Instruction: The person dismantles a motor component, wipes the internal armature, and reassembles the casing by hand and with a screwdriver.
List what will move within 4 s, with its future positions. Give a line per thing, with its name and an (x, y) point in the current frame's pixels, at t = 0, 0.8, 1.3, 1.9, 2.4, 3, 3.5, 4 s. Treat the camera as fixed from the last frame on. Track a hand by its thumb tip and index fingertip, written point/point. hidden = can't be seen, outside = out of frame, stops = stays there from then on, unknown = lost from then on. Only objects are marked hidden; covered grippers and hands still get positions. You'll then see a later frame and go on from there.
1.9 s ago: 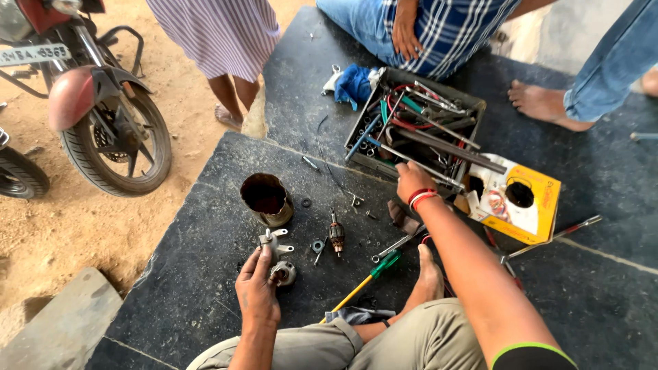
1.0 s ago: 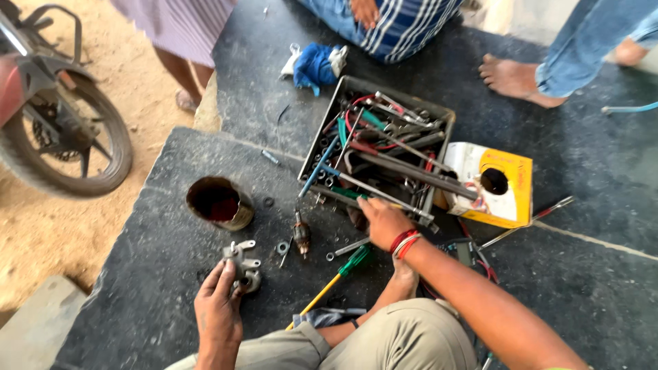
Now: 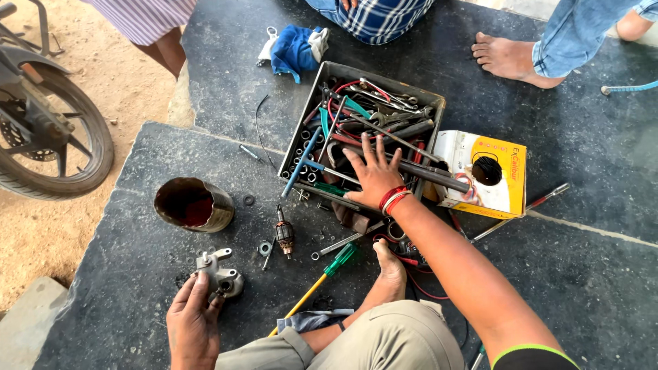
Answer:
grey metal motor housing with mounting lugs: (213, 271) (217, 273) (214, 275) (216, 275) (216, 273) (217, 270) (192, 264) (150, 262)
T-wrench with blue handle: (339, 175) (328, 175) (332, 161) (330, 151) (325, 176) (312, 179) stops
hammer with dark steel handle: (406, 166) (398, 171) (407, 162) (406, 149) (401, 177) (379, 170) stops
left hand: (197, 278)/(204, 270) (201, 278)/(207, 269) (199, 281)/(205, 271) (199, 282)/(206, 272) (201, 279)/(206, 270) (201, 277)/(207, 267) (178, 271)/(182, 258) (135, 276)/(144, 263)
right hand: (349, 198)/(348, 151) (352, 185)/(343, 153) (354, 161)/(352, 155) (344, 174)/(351, 154) (334, 189)/(338, 163) (333, 184)/(341, 166) (330, 183)/(334, 160) (275, 234)/(293, 204)

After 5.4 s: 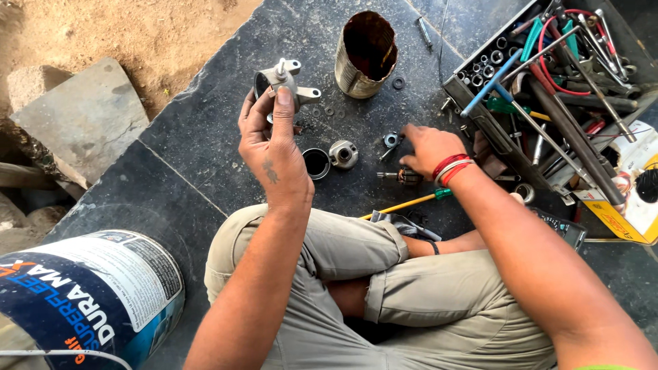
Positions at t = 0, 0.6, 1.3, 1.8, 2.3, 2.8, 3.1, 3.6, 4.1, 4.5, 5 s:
grey metal motor housing with mounting lugs: (283, 88) (297, 87) (348, 98) (361, 104) (370, 106) (380, 122) (383, 124) (384, 126) (378, 125) stops
left hand: (282, 97)/(282, 89) (293, 95)/(296, 90) (342, 110)/(343, 98) (364, 121)/(359, 105) (375, 127)/(370, 109) (399, 150)/(392, 128) (402, 153)/(396, 131) (404, 155)/(399, 134) (401, 152)/(394, 131) stops
right hand: (404, 159)/(407, 135) (476, 147)/(496, 136) (506, 131)/(499, 122) (452, 121)/(458, 117) (449, 118)/(449, 117) (439, 130)/(428, 131) (442, 130)/(432, 130) (440, 134)/(433, 124) (423, 136)/(429, 121) (427, 127)/(430, 135) (443, 151)/(425, 152)

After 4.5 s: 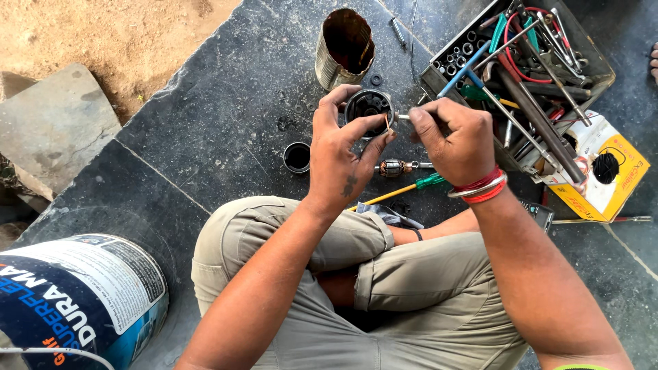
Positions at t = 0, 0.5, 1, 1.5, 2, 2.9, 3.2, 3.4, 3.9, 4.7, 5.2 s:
right hand: (415, 111)/(417, 120) (431, 134)/(413, 135) (430, 132)/(412, 123) (424, 144)/(405, 137) (418, 148)/(405, 134) (402, 128)/(410, 112) (398, 125)/(403, 116) (398, 125)/(398, 122) (399, 137)/(401, 129) (428, 123)/(405, 113) (418, 118)/(410, 113)

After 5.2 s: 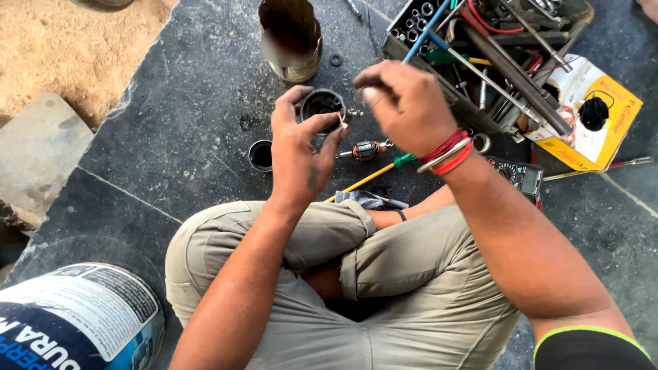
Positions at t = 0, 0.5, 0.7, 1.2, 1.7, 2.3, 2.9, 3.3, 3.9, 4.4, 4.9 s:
left hand: (344, 132)/(338, 115) (339, 128)/(332, 114) (338, 127)/(333, 116) (333, 126)/(330, 114) (324, 123)/(323, 113) (323, 123)/(325, 115) (326, 129)/(326, 121) (331, 124)/(328, 112) (338, 123)/(335, 114) stops
right hand: (371, 98)/(363, 94) (353, 110)/(355, 99) (351, 108)/(356, 96) (350, 109)/(351, 91) (341, 104)/(348, 95) (342, 106)/(342, 98) (354, 115)/(347, 104) (346, 108)/(343, 97) (352, 110)/(346, 97) stops

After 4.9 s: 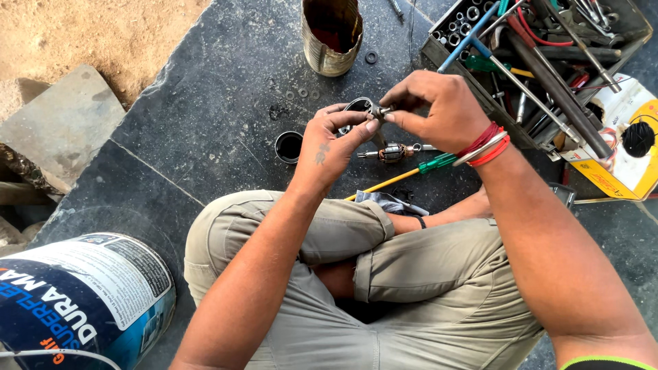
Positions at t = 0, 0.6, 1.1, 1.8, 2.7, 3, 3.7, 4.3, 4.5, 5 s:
grey metal motor housing with mounting lugs: (364, 114) (365, 114) (366, 112) (352, 100) (341, 98) (342, 100) (344, 98) (336, 91) (327, 83) (287, 72)
copper-wound motor armature: (392, 153) (392, 153) (392, 153) (392, 153) (392, 153) (392, 153) (392, 153) (387, 154) (411, 114) (400, 158)
left hand: (374, 128)/(372, 118) (373, 126)/(371, 119) (372, 123)/(373, 119) (351, 102)/(353, 94) (344, 101)/(349, 95) (345, 103)/(350, 96) (347, 102)/(349, 94) (337, 94)/(340, 87) (325, 86)/(328, 79) (274, 74)/(277, 66)
right hand: (392, 117)/(388, 102) (394, 114)/(389, 102) (380, 118)/(375, 101) (435, 123)/(433, 111) (488, 132)/(502, 123) (492, 138)/(496, 133) (459, 152)/(445, 147) (396, 163)/(393, 140) (410, 134)/(423, 112) (405, 172)/(412, 148)

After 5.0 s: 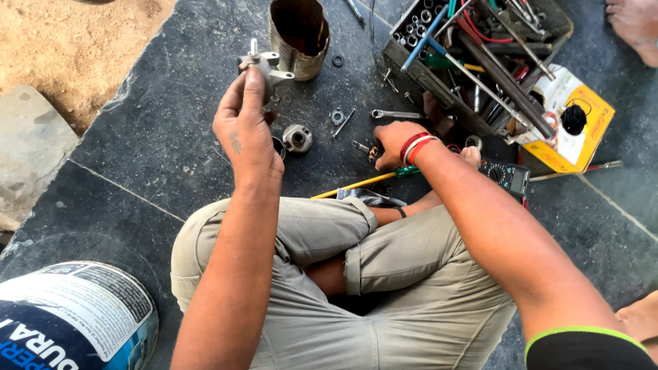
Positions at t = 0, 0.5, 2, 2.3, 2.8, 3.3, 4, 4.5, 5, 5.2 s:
grey metal motor housing with mounting lugs: (262, 74) (195, 75) (184, 79) (201, 63) (313, 67) (351, 109) (348, 130) (341, 116) (345, 139) (339, 144)
round metal end cap: (297, 138) (297, 138) (314, 115) (303, 131) (316, 133) stops
left hand: (250, 76)/(251, 69) (186, 83)/(190, 75) (175, 84)/(182, 78) (195, 71)/(199, 62) (321, 86)/(315, 66) (362, 130)/(357, 110) (345, 133)/(345, 124) (329, 118)/(331, 114) (332, 140)/(334, 131) (324, 150)/(329, 137)
right hand: (378, 169)/(383, 146) (304, 88)/(347, 25) (312, 121)/(314, 111) (299, 142)/(301, 125) (358, 136)/(356, 111) (376, 121)/(377, 107) (366, 129)/(367, 112) (578, 316)/(585, 309) (474, 302)/(496, 295) (492, 294)/(509, 285)

